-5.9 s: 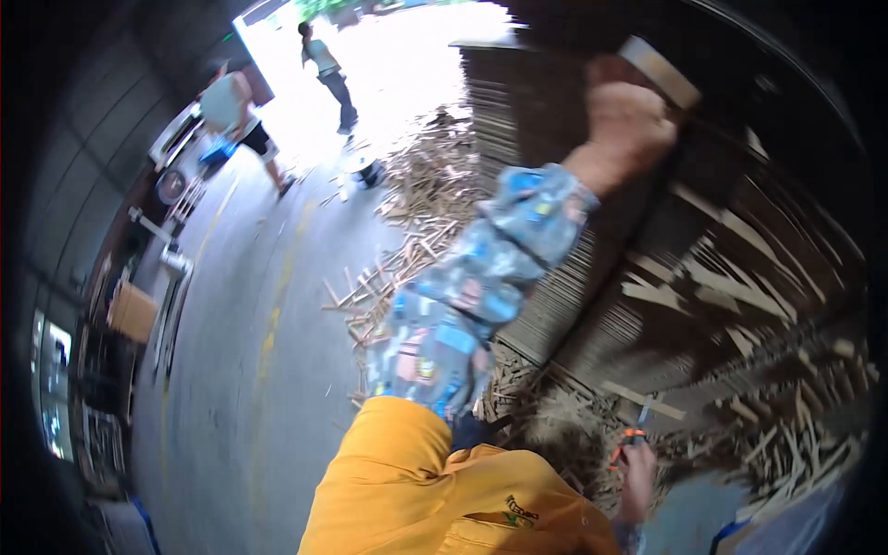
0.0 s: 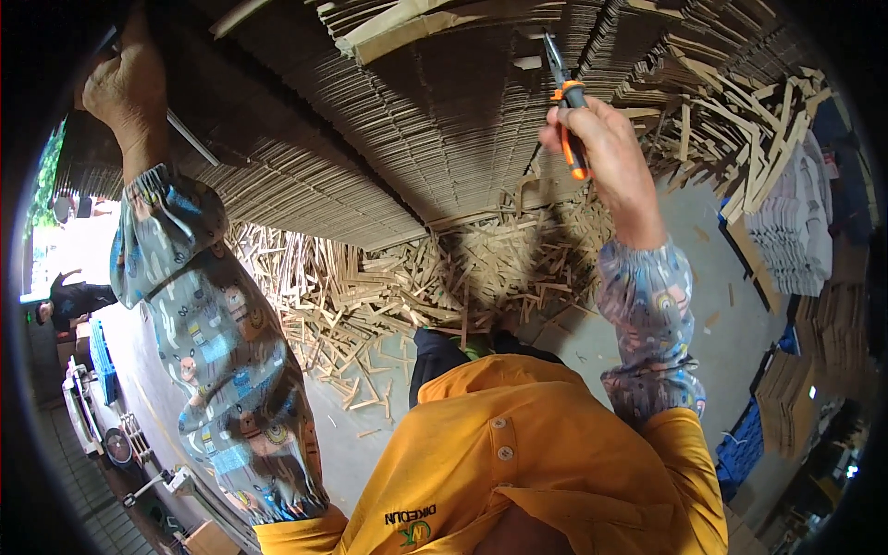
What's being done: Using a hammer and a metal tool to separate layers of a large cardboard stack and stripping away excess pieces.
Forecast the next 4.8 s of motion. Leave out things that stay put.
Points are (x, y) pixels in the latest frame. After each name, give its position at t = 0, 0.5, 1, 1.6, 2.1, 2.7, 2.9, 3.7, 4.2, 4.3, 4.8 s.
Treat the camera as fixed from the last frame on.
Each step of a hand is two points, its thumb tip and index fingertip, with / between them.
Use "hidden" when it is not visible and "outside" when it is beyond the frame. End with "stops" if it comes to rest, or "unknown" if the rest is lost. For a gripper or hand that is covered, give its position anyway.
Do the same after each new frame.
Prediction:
orange-handled long-nose pliers: (568, 94) (555, 114) (565, 103) (534, 238) (543, 185) (509, 199) (502, 199) (485, 205) (487, 208) (474, 215) (482, 209)
right hand: (560, 123)/(548, 128) (560, 139)/(554, 149) (572, 130)/(570, 144) (533, 249)/(530, 248) (548, 189)/(538, 191) (512, 200)/(504, 204) (504, 203)/(499, 208) (488, 208)/(482, 215) stops

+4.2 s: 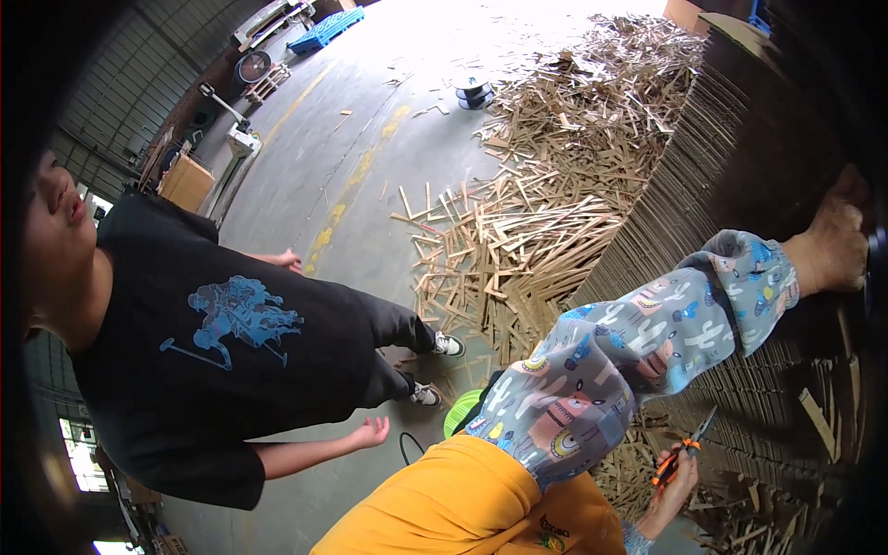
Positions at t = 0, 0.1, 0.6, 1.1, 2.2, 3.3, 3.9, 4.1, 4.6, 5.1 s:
orange-handled long-nose pliers: (688, 445) (682, 439) (686, 442) (685, 443) (766, 470) (783, 469) (786, 459) (774, 457) (773, 435) (690, 474)
grey metal separating tool: hidden (866, 243) hidden hidden (845, 163) (839, 153) (840, 149) (831, 139) (836, 146) (838, 143)
bunch of cardboard strips: hidden hidden hidden hidden hidden (822, 402) (822, 402) (817, 423) hidden hidden
bunch of cardboard strips: hidden hidden hidden hidden hidden hidden hidden hidden (834, 387) (719, 433)
left hand: (862, 267)/(863, 246) (857, 248)/(857, 228) (866, 257)/(867, 244) (865, 260)/(865, 246) (852, 223)/(837, 192) (854, 212)/(839, 178) (855, 212)/(838, 179) (850, 209)/(836, 176) (848, 207)/(832, 176) (846, 202)/(830, 171)
right hand: (688, 448)/(679, 445) (686, 446)/(677, 443) (686, 447)/(677, 444) (683, 447)/(675, 444) (757, 482)/(751, 471) (776, 474)/(768, 469) (773, 467)/(764, 466) (753, 472)/(743, 469) (759, 452)/(748, 448) (695, 482)/(686, 477)

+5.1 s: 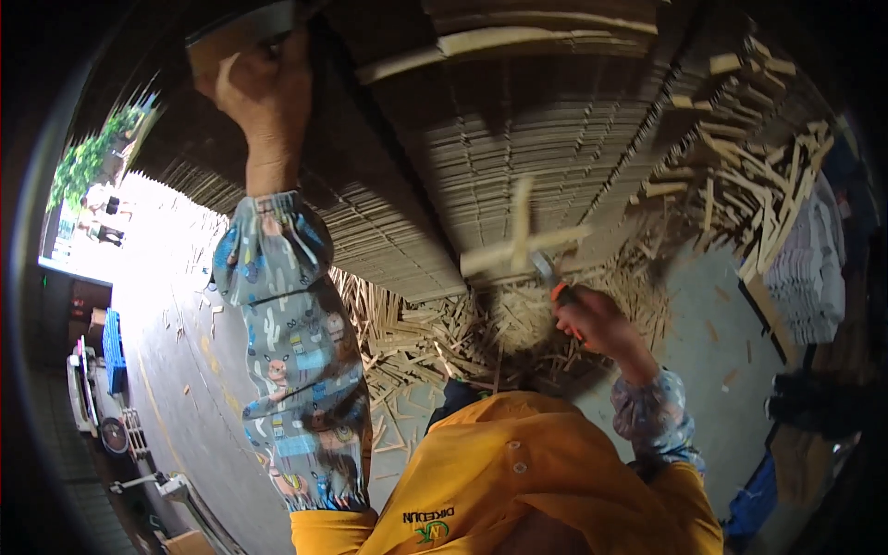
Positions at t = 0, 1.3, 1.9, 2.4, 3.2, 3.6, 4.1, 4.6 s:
orange-handled long-nose pliers: (561, 293) (556, 299) (655, 94) (639, 117) (620, 128) (612, 168) (576, 1) (578, 119)
grey metal separating tool: (241, 36) (231, 44) (255, 47) (246, 53) (265, 46) (272, 45) (275, 45) (244, 62)
bunch of cardboard strips: (541, 42) (465, 310) hidden hidden hidden hidden hidden hidden
bunch of cardboard strips: hidden (535, 15) (535, 15) (517, 104) hidden hidden hidden hidden
bunch of cardboard strips: hidden hidden outside outside (463, 101) hidden hidden hidden
long cardboard strip: hidden hidden hidden hidden outside (533, 207) hidden hidden
left hand: (301, 31)/(278, 44) (296, 33)/(272, 43) (305, 36)/(282, 54) (299, 35)/(277, 64) (311, 46)/(296, 52) (316, 40)/(299, 38) (318, 37)/(302, 19) (299, 37)/(287, 50)
right hand: (572, 291)/(565, 296) (578, 301)/(571, 302) (659, 116)/(640, 124) (647, 150)/(632, 153) (641, 164)/(625, 170) (628, 195)/(609, 191) (594, 40)/(594, 68) (583, 146)/(569, 153)

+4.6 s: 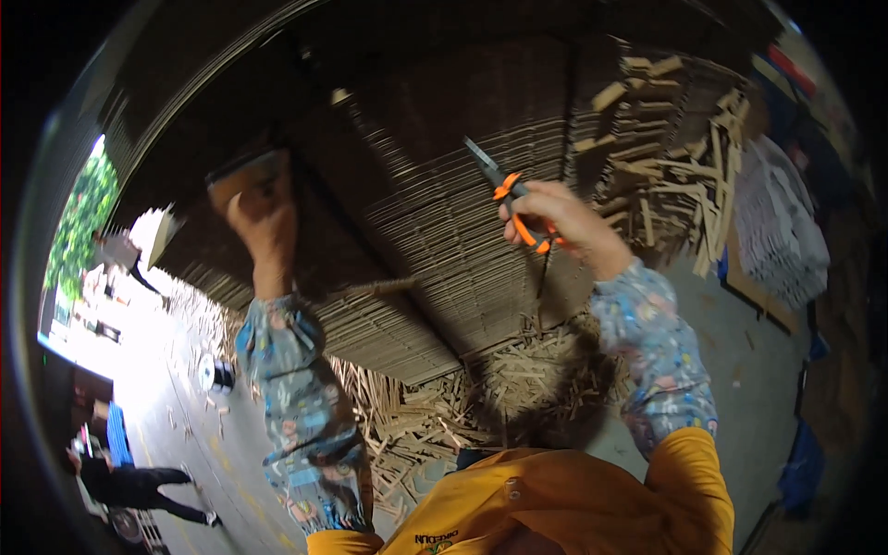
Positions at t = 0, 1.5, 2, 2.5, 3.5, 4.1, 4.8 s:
orange-handled long-nose pliers: (509, 189) (674, 374) (672, 267) (673, 141) (678, 203) (670, 225) (667, 149)
grey metal separating tool: (247, 175) hidden (536, 71) (544, 84) (550, 73) (537, 81) (541, 81)
long cardboard offcut: hidden hidden (621, 88) (621, 88) hidden (628, 167) hidden
clump of short cardboard tabs: hidden hidden (621, 68) (621, 68) (621, 68) (621, 68) (621, 99)
right hand: (518, 210)/(509, 219) (668, 380)/(665, 393) (674, 274)/(658, 273) (685, 157)/(674, 161) (694, 213)/(670, 211) (683, 219)/(669, 229) (677, 169)/(661, 177)

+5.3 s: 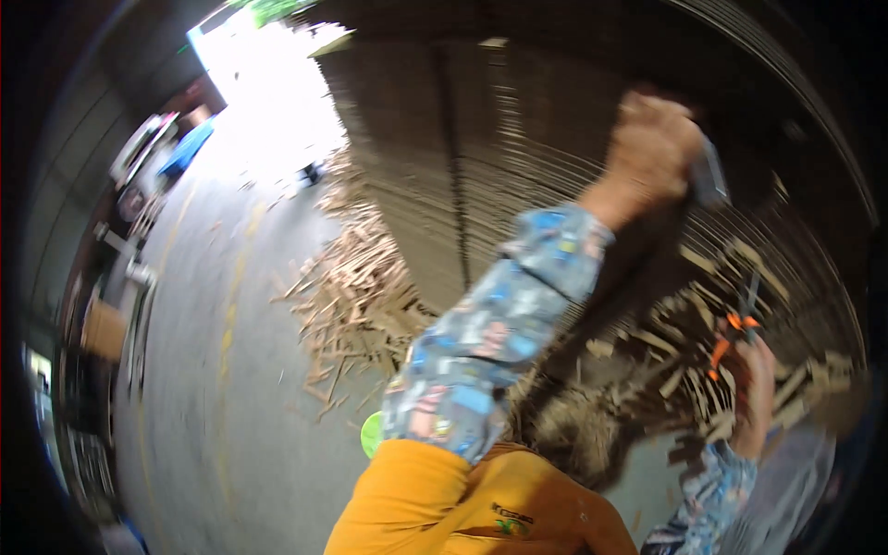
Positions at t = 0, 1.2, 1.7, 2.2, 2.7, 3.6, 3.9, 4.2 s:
orange-handled long-nose pliers: (740, 323) (636, 419) (642, 426) (682, 378) (708, 323) (684, 359) (682, 351) (702, 325)
grey metal separating tool: (708, 172) (701, 167) (702, 165) (677, 153) (670, 152) (671, 152) (670, 155) (675, 158)
small cardboard tab: hidden hidden hidden hidden (719, 256) (695, 293) hidden hidden
left hand: (677, 160)/(684, 143) (689, 151)/(683, 140) (683, 152)/(683, 138) (657, 145)/(663, 126) (672, 140)/(667, 121) (671, 133)/(676, 107) (664, 128)/(670, 105) (672, 132)/(676, 107)
right hand: (740, 343)/(728, 322) (643, 431)/(633, 424) (643, 433)/(633, 429) (686, 394)/(675, 376) (710, 337)/(694, 328) (683, 374)/(668, 371) (677, 371)/(664, 360) (698, 339)/(681, 333)

